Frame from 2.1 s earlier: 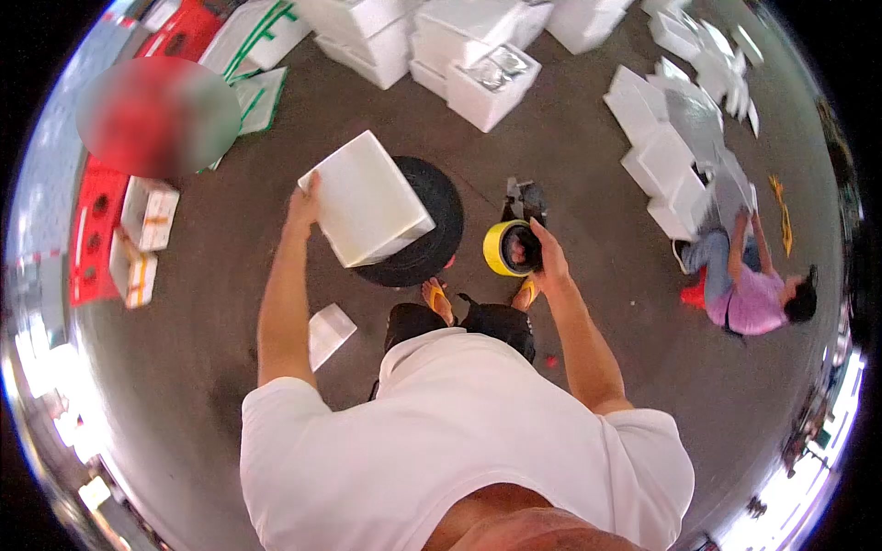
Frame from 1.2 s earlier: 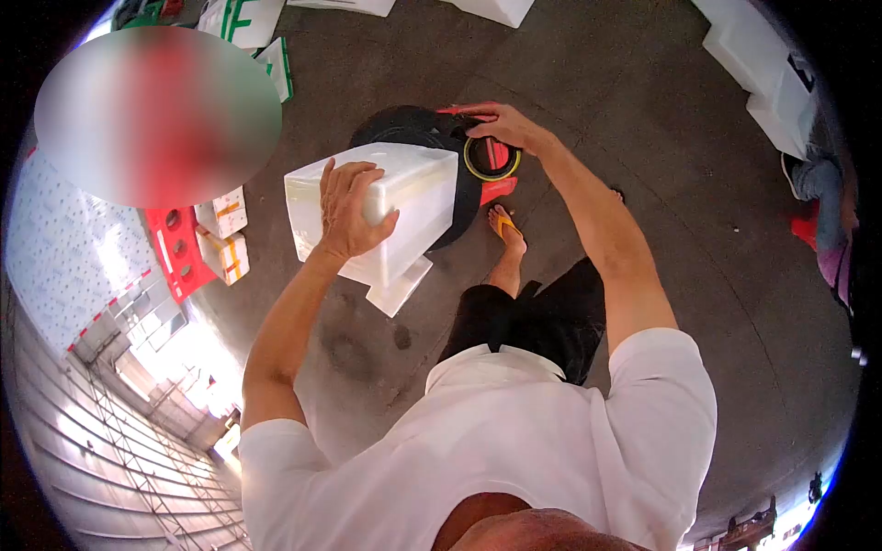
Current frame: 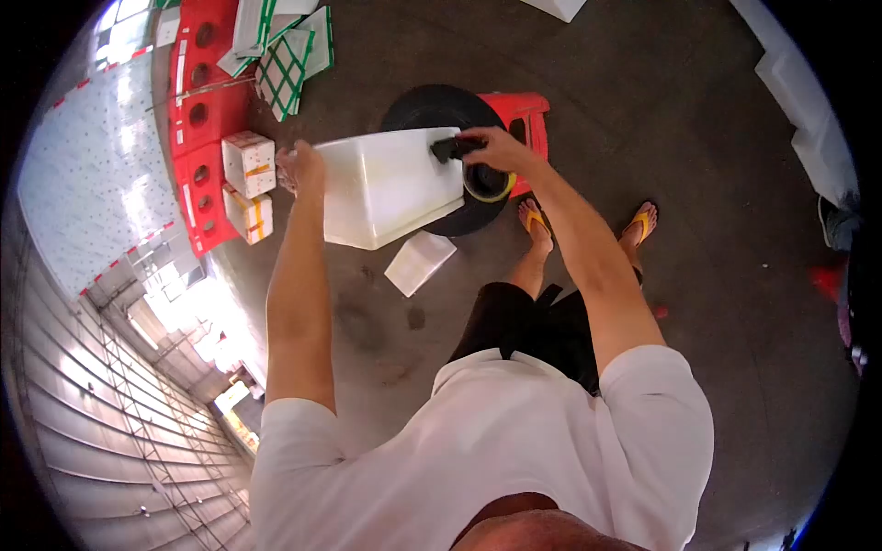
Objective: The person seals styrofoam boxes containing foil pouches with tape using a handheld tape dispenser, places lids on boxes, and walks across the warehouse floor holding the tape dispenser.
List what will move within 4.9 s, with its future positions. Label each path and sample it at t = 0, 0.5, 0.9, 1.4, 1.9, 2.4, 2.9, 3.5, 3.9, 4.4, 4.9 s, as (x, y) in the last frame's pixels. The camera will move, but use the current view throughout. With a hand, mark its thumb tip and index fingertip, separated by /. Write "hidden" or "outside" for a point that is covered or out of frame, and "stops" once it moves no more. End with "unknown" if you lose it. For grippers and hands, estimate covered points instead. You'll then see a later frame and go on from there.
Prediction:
yellow tape dispenser: (480, 171) (468, 139) (498, 152) (481, 173) (519, 234) (509, 262) (515, 193) (506, 244) (489, 205) (532, 209) (498, 138)
taped white styrofoam box: (383, 186) (378, 183) (378, 177) (394, 201) (392, 194) (405, 197) (392, 203) (394, 172) (381, 157) (372, 164) (375, 173)
left hand: (310, 134)/(285, 137) (452, 189)/(426, 142) (446, 183)/(432, 160) (419, 143)/(389, 126) (343, 144)/(322, 140) (332, 150)/(313, 164) (392, 210)/(354, 171) (374, 130)/(335, 122) (349, 112)/(324, 102) (338, 123)/(316, 112) (392, 169)/(384, 123)
right hand: (463, 163)/(454, 141) (449, 131)/(440, 113) (481, 142)/(468, 122) (467, 160)/(462, 138) (504, 220)/(496, 193) (503, 237)/(498, 216) (517, 169)/(523, 147) (488, 221)/(481, 187) (466, 210)/(456, 184) (531, 180)/(534, 162) (485, 116)/(487, 90)

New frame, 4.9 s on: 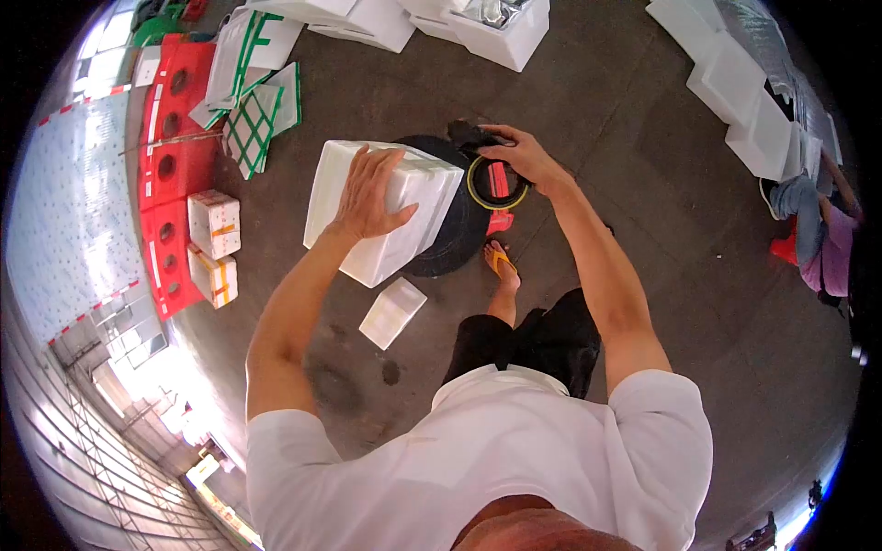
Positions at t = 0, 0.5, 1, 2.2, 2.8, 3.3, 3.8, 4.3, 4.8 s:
yellow tape dispenser: (492, 171) (500, 179) (488, 173) (478, 219) (474, 220) (463, 202) (445, 228) (446, 197) (458, 197)
taped white styrofoam box: (382, 208) (389, 209) (389, 209) (389, 209) (389, 209) (376, 208) (365, 224) (363, 227) (389, 229)
left hand: (409, 198)/(405, 157) (454, 110)/(430, 128) (470, 129)/(453, 136) (432, 145)/(432, 134) (417, 140)/(408, 136) (395, 165)/(392, 152) (316, 168)/(304, 163) (405, 249)/(394, 224) (373, 185)/(349, 166)
right hand: (484, 152)/(481, 132) (486, 171)/(479, 140) (495, 188)/(485, 151) (474, 209)/(476, 175) (469, 212)/(468, 183) (453, 188)/(451, 164) (435, 216)/(428, 193) (425, 190)/(413, 173) (436, 190)/(425, 172)

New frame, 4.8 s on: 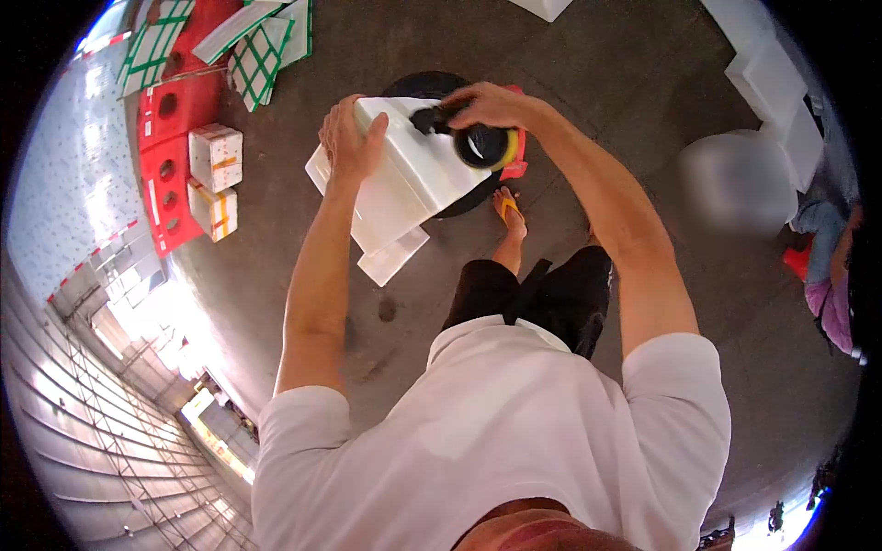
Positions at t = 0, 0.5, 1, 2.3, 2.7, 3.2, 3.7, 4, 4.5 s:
yellow tape dispenser: (475, 141) (504, 224) (479, 169) (552, 173) (531, 131) (538, 174) (482, 145) (527, 203) (518, 123)
taped white styrofoam box: (397, 168) (406, 166) (394, 162) (395, 141) (417, 129) (411, 128) (402, 169) (411, 182) (455, 145)
left hand: (382, 120)/(357, 99) (361, 111)/(332, 106) (341, 102)/(313, 112) (455, 183)/(430, 130) (466, 163)/(466, 131) (439, 99)/(417, 83) (396, 115)/(374, 93) (361, 118)/(335, 122) (501, 183)/(498, 139)
right hand: (452, 131)/(441, 111) (487, 231)/(471, 202) (499, 143)/(519, 128) (558, 151)/(555, 141) (520, 116)/(514, 96) (521, 158)/(512, 136) (471, 135)/(463, 116) (519, 196)/(509, 171) (505, 109)/(492, 91)

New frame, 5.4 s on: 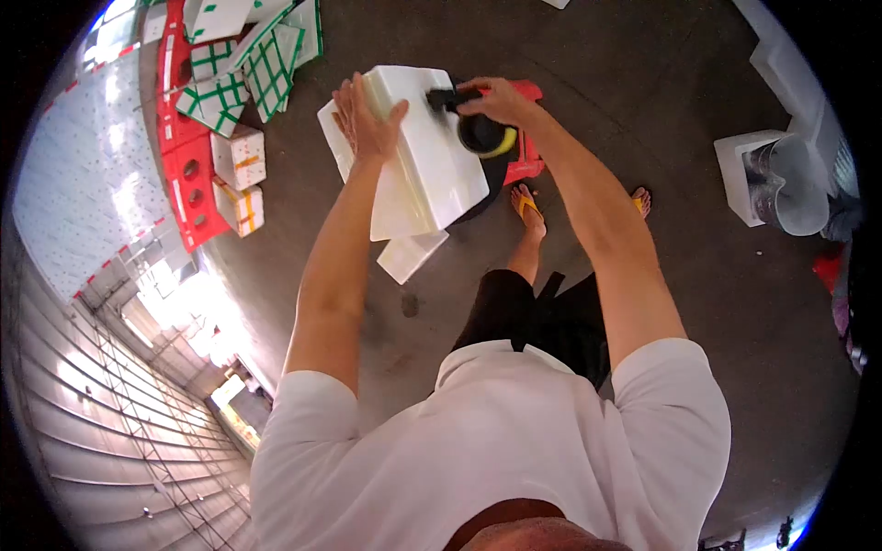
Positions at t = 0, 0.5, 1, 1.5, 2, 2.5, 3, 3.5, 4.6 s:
yellow tape dispenser: (478, 128) (525, 226) (492, 125) (516, 114) (433, 92) (400, 177) (342, 272) (364, 244) (560, 417)
taped white styrofoam box: (411, 154) (404, 147) (390, 146) (356, 160) (398, 159) (387, 207) (367, 297) (380, 274) (383, 264)
left hand: (408, 106)/(357, 75) (377, 93)/(325, 88) (311, 125)/(305, 133) (270, 137)/(262, 141) (313, 127)/(313, 129) (329, 252)/(338, 246) (336, 317)/(342, 314) (345, 282)/(352, 287) (378, 275)/(377, 272)
right hand: (465, 115)/(463, 95) (509, 216)/(504, 190) (505, 119)/(529, 116) (512, 109)/(528, 106) (443, 103)/(426, 105) (400, 188)/(401, 177) (341, 274)/(344, 273) (365, 246)/(367, 250) (557, 417)/(542, 408)

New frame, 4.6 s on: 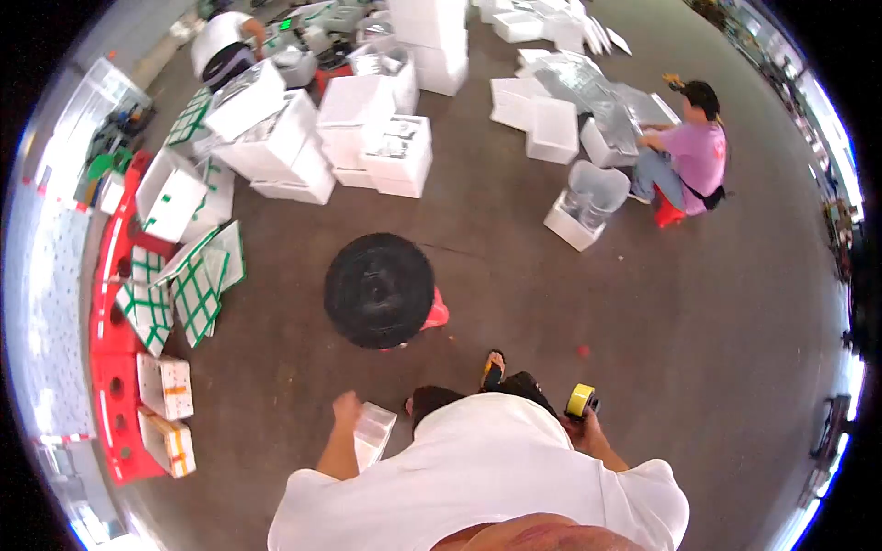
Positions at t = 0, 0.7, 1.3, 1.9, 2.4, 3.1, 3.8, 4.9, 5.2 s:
yellow tape dispenser: (582, 402) (631, 322) (597, 164) (520, 83) (521, 95) (472, 68) (413, 70) (405, 86) (375, 144)
styrofoam box with foil pouch: (347, 131) (347, 131) (347, 131) (347, 131) (347, 131) (347, 131) (347, 131) (384, 153) (370, 230)
large white styrofoam lid: (354, 101) (354, 101) (354, 101) (354, 101) (352, 101) (426, 104) (456, 143) (469, 168) (472, 174)
small white styrofoam lid: hidden hidden hidden hidden (417, 131) (459, 154) (501, 181) (453, 176) (442, 175)
left hand: (360, 400)/(358, 400) (435, 262)/(437, 267) (419, 186)/(420, 190) (368, 111)/(372, 129) (356, 102)/(360, 113) (395, 97)/(387, 105) (407, 122)/(401, 139) (347, 169)/(358, 172) (343, 252)/(360, 248)
right hand: (580, 404)/(564, 412) (636, 321)/(619, 320) (599, 162)/(587, 172) (522, 80)/(516, 88) (520, 87)/(517, 102) (473, 65)/(472, 72) (414, 67)/(415, 72) (404, 87)/(400, 93) (377, 139)/(375, 150)

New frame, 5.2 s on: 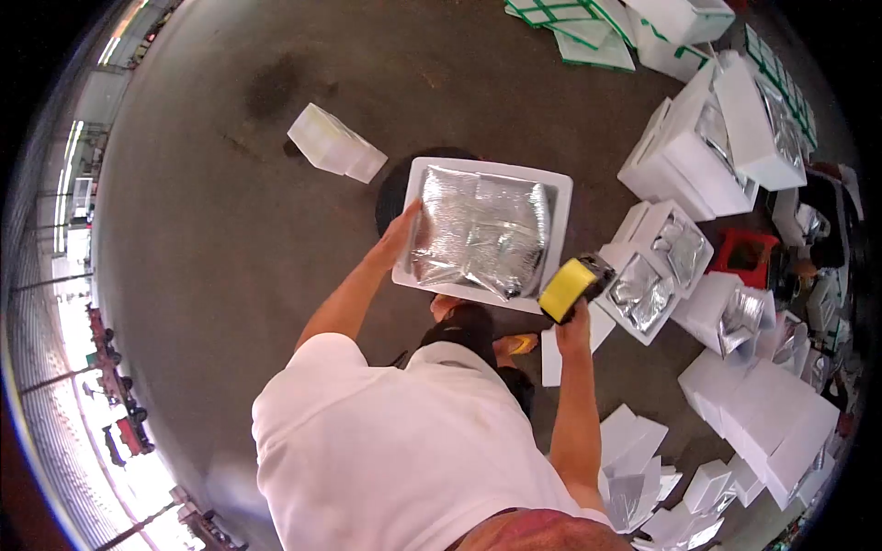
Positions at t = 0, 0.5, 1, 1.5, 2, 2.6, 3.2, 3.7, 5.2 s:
yellow tape dispenser: (573, 288) (482, 228) (513, 311) (505, 461) (499, 465) (478, 431) (521, 452) (550, 315) (575, 388)
styrofoam box with foil pouch: (482, 231) (430, 201) (428, 199) (425, 197) (410, 183) (410, 183) (410, 183) (410, 183) (433, 191)
large white styrofoam lid: (562, 353) (562, 353) (562, 353) (562, 353) (562, 353) (569, 357) (544, 396) (469, 239) (557, 270)
left hand: (415, 201)/(430, 219) (383, 184)/(369, 168) (431, 202)/(438, 163) (433, 213)/(449, 171) (547, 380)/(551, 361) (564, 345)/(559, 328) (537, 380)/(536, 366) (398, 245)/(394, 223) (431, 232)/(430, 229)
right hand: (577, 293)/(567, 283) (480, 232)/(478, 231) (516, 313)/(516, 305) (505, 468)/(506, 454) (498, 469)/(497, 457) (482, 428)/(476, 432) (519, 455)/(519, 445) (533, 326)/(547, 314) (570, 382)/(571, 368)

